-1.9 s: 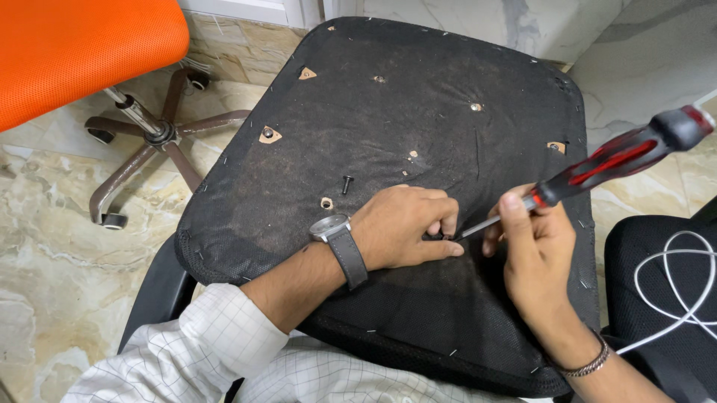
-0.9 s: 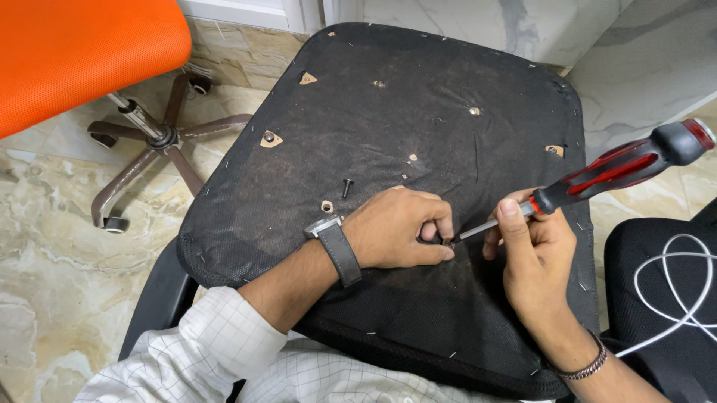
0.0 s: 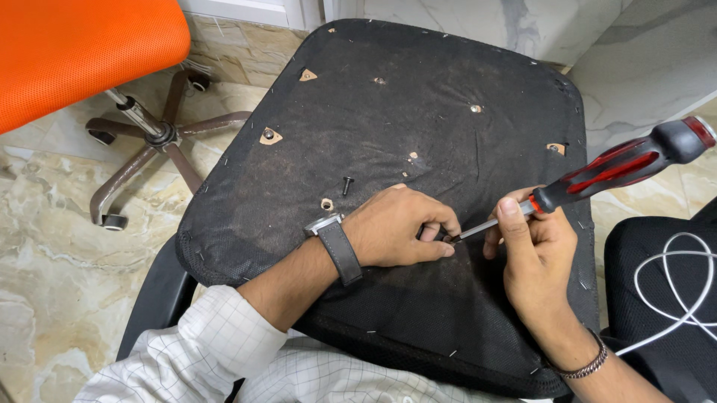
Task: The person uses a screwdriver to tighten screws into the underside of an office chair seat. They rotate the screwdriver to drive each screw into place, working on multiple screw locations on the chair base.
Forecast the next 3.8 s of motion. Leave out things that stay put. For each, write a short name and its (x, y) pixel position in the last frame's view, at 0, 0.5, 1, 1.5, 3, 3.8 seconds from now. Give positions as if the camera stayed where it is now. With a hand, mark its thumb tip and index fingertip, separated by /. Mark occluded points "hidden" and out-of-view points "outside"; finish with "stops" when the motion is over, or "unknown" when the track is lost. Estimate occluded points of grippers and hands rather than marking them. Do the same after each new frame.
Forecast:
red and black screwdriver: (594, 179) (580, 183) (569, 191) (538, 187) (501, 180) (525, 173)
right hand: (507, 204)/(501, 208) (494, 208)/(492, 211) (483, 215)/(488, 217) (461, 225)/(463, 226) (456, 233)/(456, 222) (462, 225)/(455, 217)

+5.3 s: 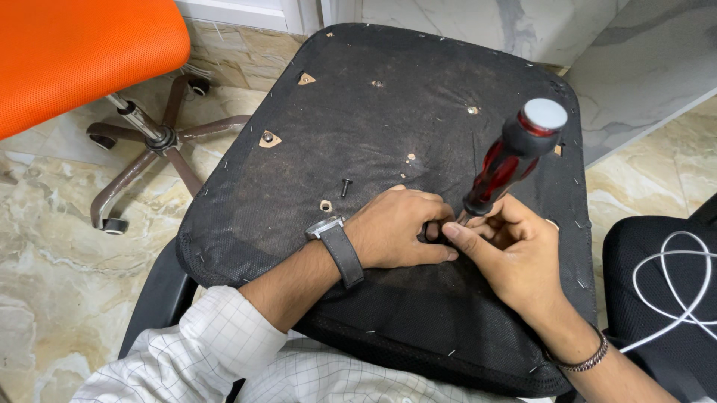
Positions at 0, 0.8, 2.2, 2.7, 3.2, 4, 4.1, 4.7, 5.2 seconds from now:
red and black screwdriver: (497, 172) (525, 168) (555, 178) (541, 170) (495, 180) (492, 167) (493, 163) (512, 172) (532, 173)
left hand: (452, 261)/(448, 230) (454, 259)/(441, 239) (456, 258)/(440, 237) (454, 259)/(440, 240) (452, 262)/(442, 236) (451, 261)/(433, 238) (452, 260)/(436, 237) (450, 259)/(434, 241) (452, 257)/(442, 237)
right hand: (454, 231)/(465, 220) (461, 223)/(469, 215) (456, 226)/(464, 222) (460, 228)/(466, 197) (453, 233)/(448, 226) (465, 226)/(450, 223) (465, 222)/(449, 222) (465, 229)/(457, 219) (461, 225)/(450, 217)

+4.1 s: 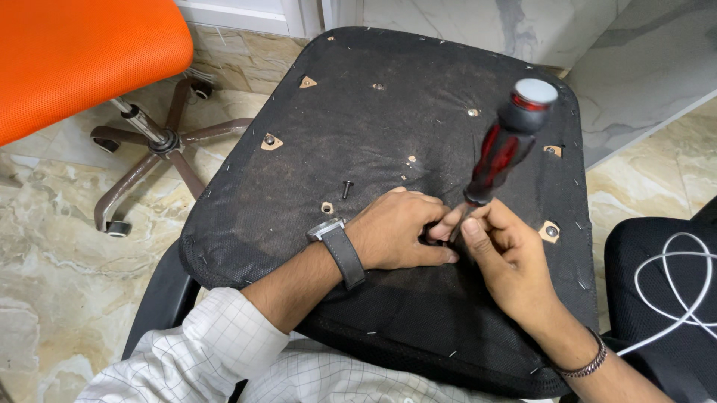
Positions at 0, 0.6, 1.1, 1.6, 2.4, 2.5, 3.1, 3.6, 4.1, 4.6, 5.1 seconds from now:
red and black screwdriver: (493, 163) (512, 172) (532, 173) (537, 181) (530, 168) (515, 166) (515, 167) (519, 175) (530, 176) (521, 163) (535, 168)
right hand: (465, 222)/(450, 223) (465, 229)/(458, 220) (462, 225)/(451, 217) (467, 228)/(471, 216) (476, 220)/(460, 215) (471, 221)/(454, 214) (469, 223)/(453, 219) (464, 226)/(460, 217) (463, 221)/(466, 215) (476, 221)/(459, 213) (481, 219)/(461, 214)

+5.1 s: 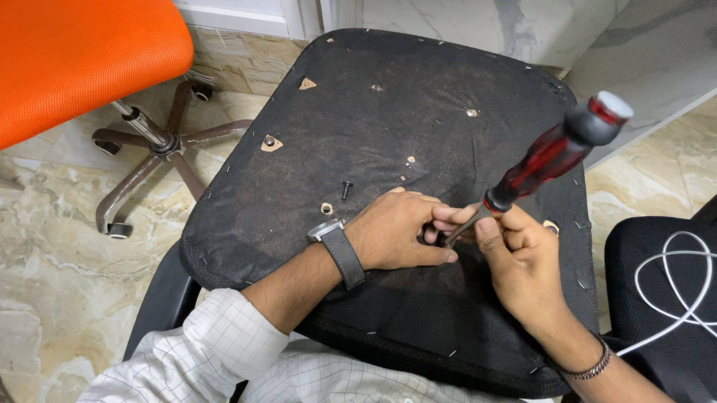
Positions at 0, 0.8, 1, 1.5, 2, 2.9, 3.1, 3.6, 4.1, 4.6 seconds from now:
red and black screwdriver: (534, 168) (523, 152) (468, 179) (462, 174) (483, 163) (471, 164) (471, 163) (461, 169) stops
left hand: (452, 261)/(441, 240) (461, 250)/(446, 239) (464, 253)/(430, 249) (461, 256)/(447, 230) (460, 260)/(443, 241) (467, 251)/(449, 233) (466, 275)/(430, 241) (446, 257)/(471, 239) (452, 257)/(464, 239) (461, 255)/(448, 239)
right hand: (481, 219)/(460, 213) (528, 191)/(498, 203) (509, 194)/(496, 213) (464, 225)/(483, 198) (505, 194)/(520, 187) (491, 195)/(507, 199) (493, 196)/(507, 199) (486, 202)/(500, 205) stops

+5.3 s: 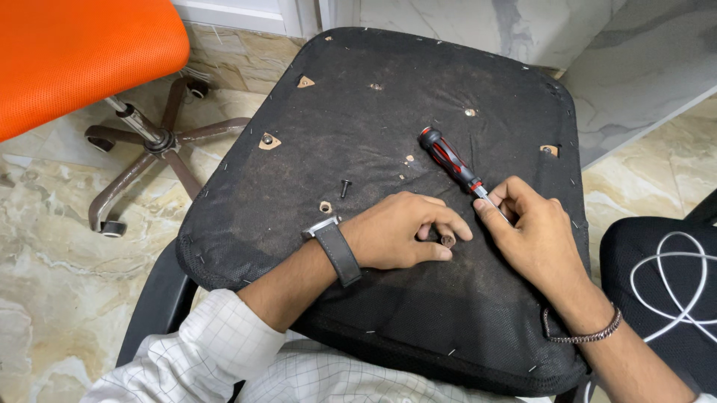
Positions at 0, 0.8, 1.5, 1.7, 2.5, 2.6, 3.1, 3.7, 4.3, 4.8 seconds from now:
long dark metal bolt: (446, 241) (447, 240) (447, 240) (445, 242) (445, 240) (446, 240) (447, 241) (448, 242) (449, 239) (432, 215)
left hand: (446, 259)/(466, 240) (473, 254)/(436, 244) (463, 253)/(450, 233) (471, 269)/(439, 241) (455, 259)/(456, 246) (458, 257)/(448, 244) (472, 245)/(422, 253) (460, 251)/(452, 236) (451, 252)/(442, 239) (460, 213)/(438, 214)

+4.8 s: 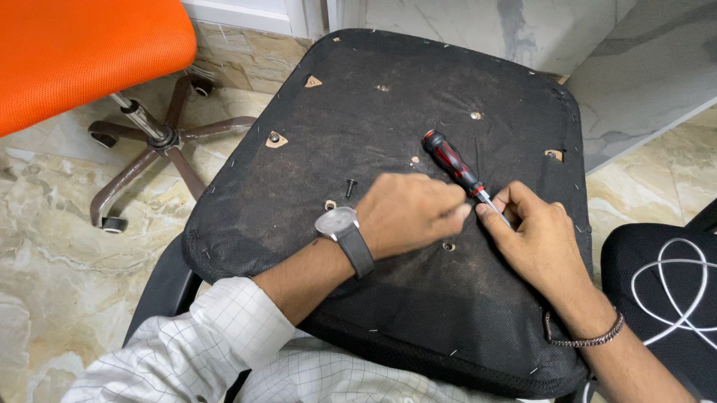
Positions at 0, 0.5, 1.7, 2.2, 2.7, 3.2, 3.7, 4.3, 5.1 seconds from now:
red and black screwdriver: (460, 171) (486, 152) (550, 131) (560, 137) (558, 132) (603, 128) (681, 119) (602, 126) (596, 104)
black chair seat: (400, 196) (400, 196) (400, 196) (427, 164) (430, 154) stops
long dark metal bolt: (439, 213) (422, 186) (368, 134) stops
left hand: (464, 212)/(442, 212) (445, 185)/(408, 197) (329, 263)/(315, 228) (275, 139)/(269, 149) (337, 190)/(329, 176) (513, 343)/(514, 234) (541, 300)/(529, 255) (526, 261)/(516, 249) (421, 239)/(419, 215)
right hand: (483, 210)/(500, 216) (505, 195)/(516, 221) (563, 179)/(551, 201) (563, 174)/(548, 195) (547, 171)/(535, 199) (543, 177)/(545, 186) (619, 153)/(606, 162) (592, 163)/(599, 181) (603, 133)/(613, 135)

